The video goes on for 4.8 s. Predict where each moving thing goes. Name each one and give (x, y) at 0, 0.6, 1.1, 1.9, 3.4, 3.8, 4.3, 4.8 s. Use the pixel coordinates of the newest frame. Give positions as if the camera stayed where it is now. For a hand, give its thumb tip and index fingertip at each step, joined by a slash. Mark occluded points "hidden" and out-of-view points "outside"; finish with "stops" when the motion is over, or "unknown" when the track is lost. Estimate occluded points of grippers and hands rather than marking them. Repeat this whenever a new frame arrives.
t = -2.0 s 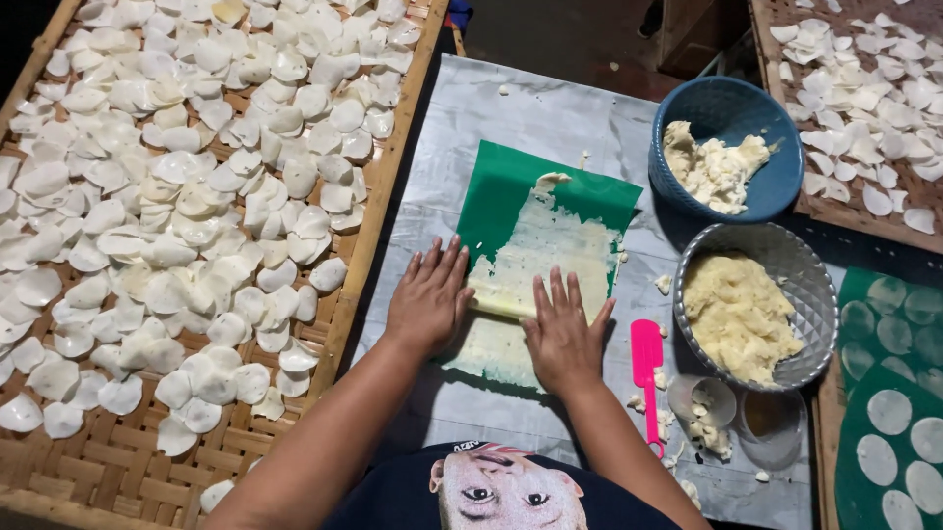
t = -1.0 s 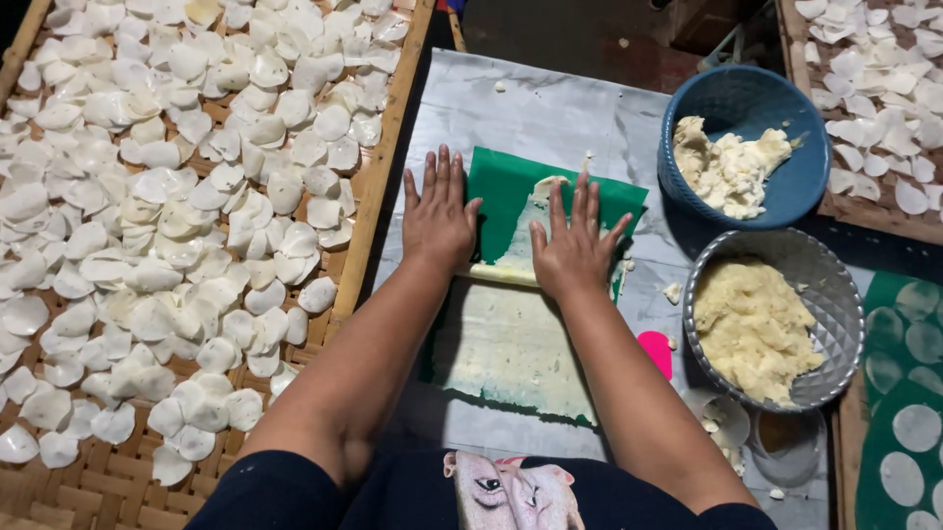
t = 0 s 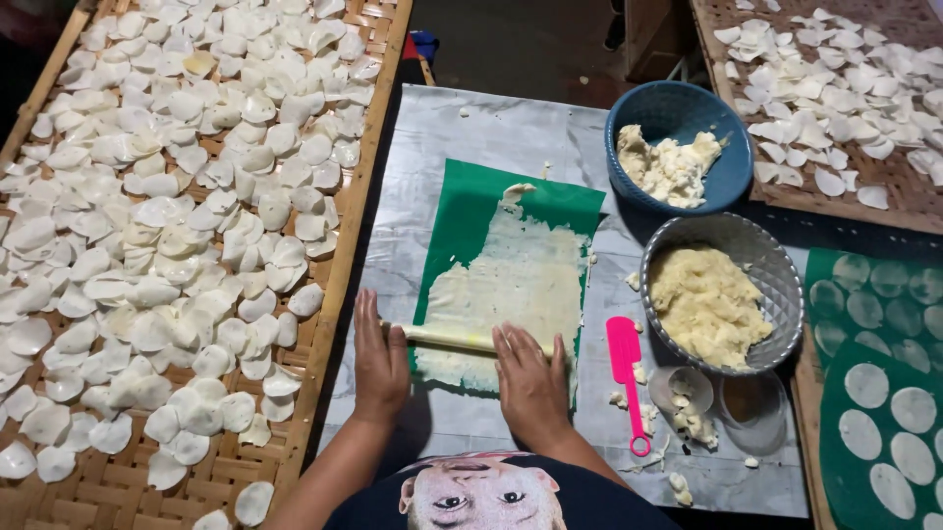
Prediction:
pale yellow rolling pin: (467, 342) (606, 326) (599, 359) stops
small lump of white dough: hidden hidden hidden hidden hidden (706, 154) (718, 152) (730, 150)
left hand: (396, 328)/(375, 295) (404, 337)/(390, 320) (434, 346)/(427, 324) (449, 351)/(418, 305) (442, 345)/(418, 303) (440, 344)/(417, 303) stops
right hand: (497, 369)/(495, 328) (604, 382)/(621, 350) (620, 356)/(617, 347) (672, 189)/(688, 175) (673, 194)/(677, 174) (708, 149)/(702, 159) (682, 205)/(674, 171) (752, 124)/(739, 136)

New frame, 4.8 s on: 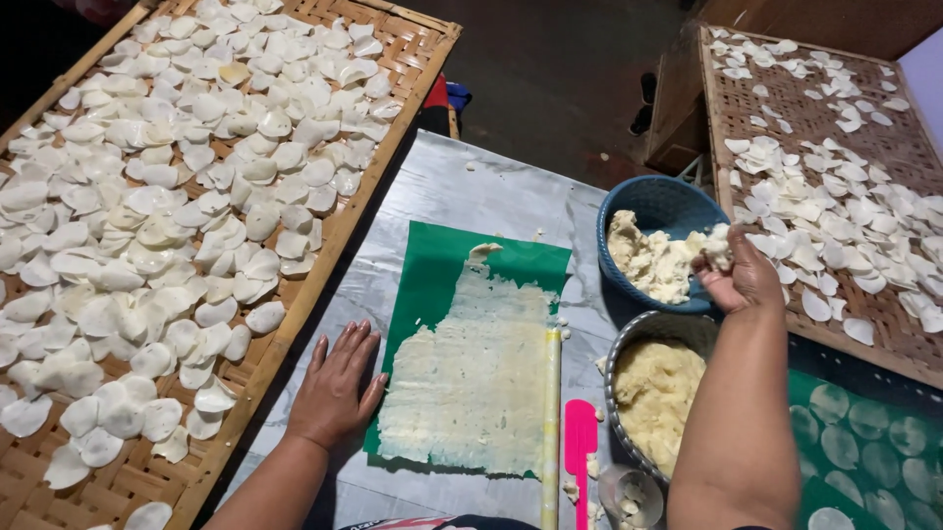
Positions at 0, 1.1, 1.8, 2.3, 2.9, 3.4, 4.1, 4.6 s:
small lump of white dough: (716, 247) (650, 219) (639, 225) (651, 246) (659, 258) (735, 229) (522, 300) (397, 342)
left hand: (382, 378)/(373, 333) (383, 378)/(376, 335) (381, 377)/(373, 335) (563, 301)/(586, 249) (624, 256)/(631, 245) (642, 262)/(644, 230) (427, 264)/(451, 282) (363, 304)/(393, 310)
right hand: (740, 227)/(727, 236) (640, 222)/(643, 210) (630, 232)/(633, 227) (636, 252)/(645, 241) (641, 264)/(648, 249) (743, 247)/(745, 225) (564, 403)/(560, 384) (497, 446)/(491, 437)

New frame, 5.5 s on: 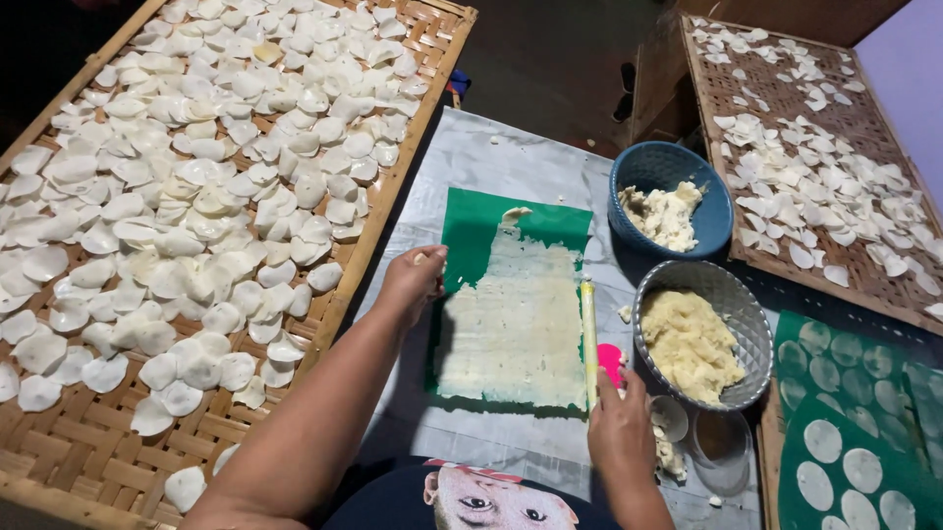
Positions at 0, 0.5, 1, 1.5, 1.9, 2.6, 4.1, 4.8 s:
pale yellow rolling pin: (591, 361) (597, 354) (570, 288) (494, 286) (487, 299) (484, 300) (478, 330) (476, 358)
left hand: (441, 252)/(446, 254) (506, 263)/(481, 264) (482, 247)/(467, 217) (459, 247)/(453, 217) (448, 271)/(440, 238) (451, 250)/(430, 218) (447, 284)/(428, 247) (423, 355)/(425, 334)
right hand: (601, 408)/(601, 374) (592, 409)/(609, 384) (583, 345)/(593, 322) (519, 296)/(511, 281) (502, 293)/(523, 267) (502, 279)/(527, 256) (499, 304)/(520, 278) (511, 381)/(505, 351)

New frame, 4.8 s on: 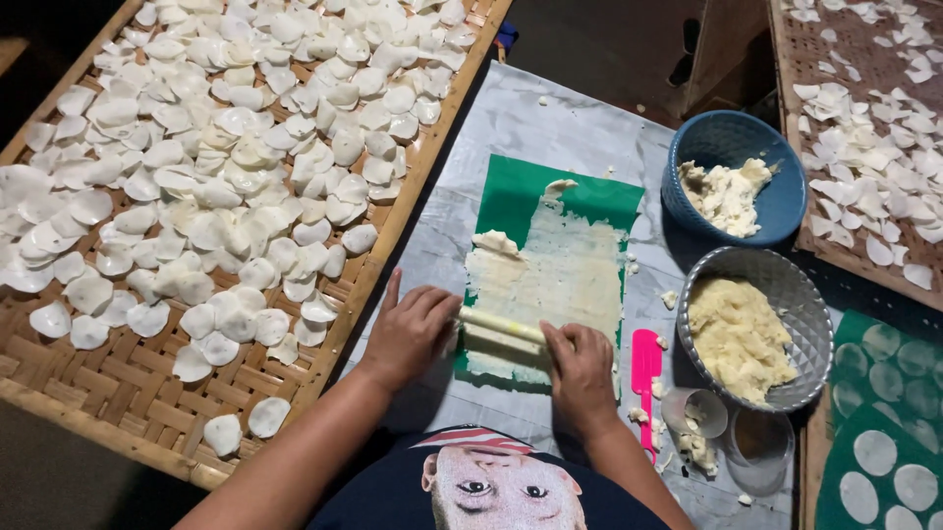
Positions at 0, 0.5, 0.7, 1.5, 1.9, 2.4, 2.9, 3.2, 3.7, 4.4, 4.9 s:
pale yellow rolling pin: (508, 328) (525, 268) (526, 250) (524, 248) (529, 278) (538, 292) (533, 249) (531, 264) (529, 258) (532, 261) (528, 291)
small lump of white dough: (495, 243) (495, 243) (495, 243) (495, 243) (510, 224) (510, 238) (508, 229) (508, 229) (508, 229) (502, 210) (518, 173)
left hand: (456, 321)/(460, 300) (490, 258)/(482, 215) (503, 213)/(489, 177) (505, 215)/(487, 173) (503, 212)/(516, 200) (497, 264)/(508, 239) (497, 209)/(490, 178) (485, 245)/(483, 204) (491, 218)/(480, 179) (471, 226)/(483, 193) (477, 263)/(469, 229)
right hand: (543, 354)/(539, 324) (538, 275)/(561, 244) (547, 233)/(566, 204) (545, 228)/(573, 203) (531, 291)/(535, 270) (558, 303)/(550, 281) (544, 264)/(545, 236) (540, 279)/(559, 245) (538, 246)/(565, 221) (527, 273)/(528, 251) (522, 297)/(537, 261)

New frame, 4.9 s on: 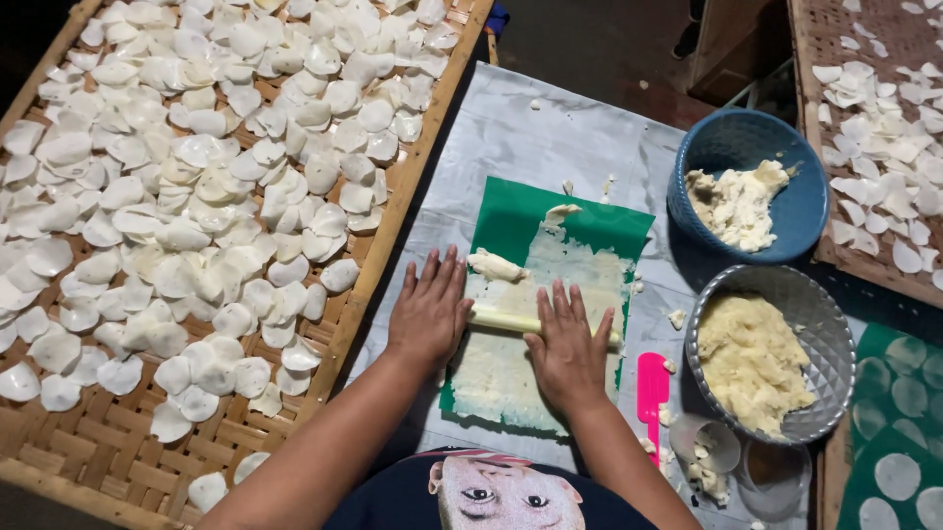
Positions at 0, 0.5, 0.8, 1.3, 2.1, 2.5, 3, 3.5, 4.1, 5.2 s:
pale yellow rolling pin: (530, 325) (527, 292) (530, 315) (537, 305) (539, 275) (537, 309) (541, 292) (544, 317) (546, 266) (539, 293)
small lump of white dough: (497, 265) (497, 265) (497, 265) (497, 265) (497, 265) (497, 265) (497, 265) (523, 249) (512, 245) (512, 245)
left hand: (474, 299)/(464, 260) (483, 236)/(465, 193) (480, 276)/(468, 231) (478, 312)/(474, 267) (496, 241)/(483, 196) (484, 302)/(477, 253) (499, 280)/(486, 241) (502, 250)/(500, 245) (458, 202)/(466, 178) (492, 274)/(493, 230)
right hand: (524, 332)/(539, 291) (530, 253)/(557, 218) (531, 296)/(558, 264) (546, 314)/(574, 276) (552, 258)/(585, 232) (540, 325)/(565, 285) (546, 296)/(574, 263) (553, 330)/(550, 305) (568, 289)/(562, 264) (525, 316)/(557, 275)

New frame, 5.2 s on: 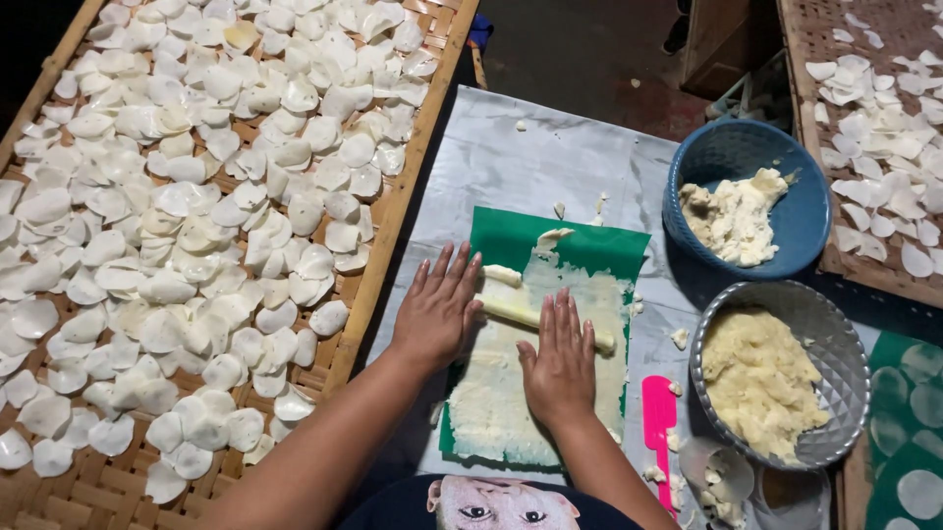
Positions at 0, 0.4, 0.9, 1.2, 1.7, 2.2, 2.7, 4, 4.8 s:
pale yellow rolling pin: (530, 319) (530, 298) (522, 324) (522, 323) (523, 321) (514, 325) (508, 338) (509, 377) (506, 423)
left hand: (480, 304)/(479, 258) (484, 259)/(478, 216) (461, 310)/(469, 291) (468, 302)/(470, 269) (470, 304)/(465, 259) (462, 282)/(458, 250) (461, 276)/(444, 231) (463, 351)/(449, 310) (457, 396)/(448, 350)
right hand: (517, 343)/(548, 299) (532, 300)/(541, 264) (523, 333)/(519, 309) (521, 329)/(536, 291) (515, 328)/(542, 287) (517, 337)/(512, 313) (540, 303)/(556, 268) (537, 365)/(561, 333) (536, 415)/(558, 374)

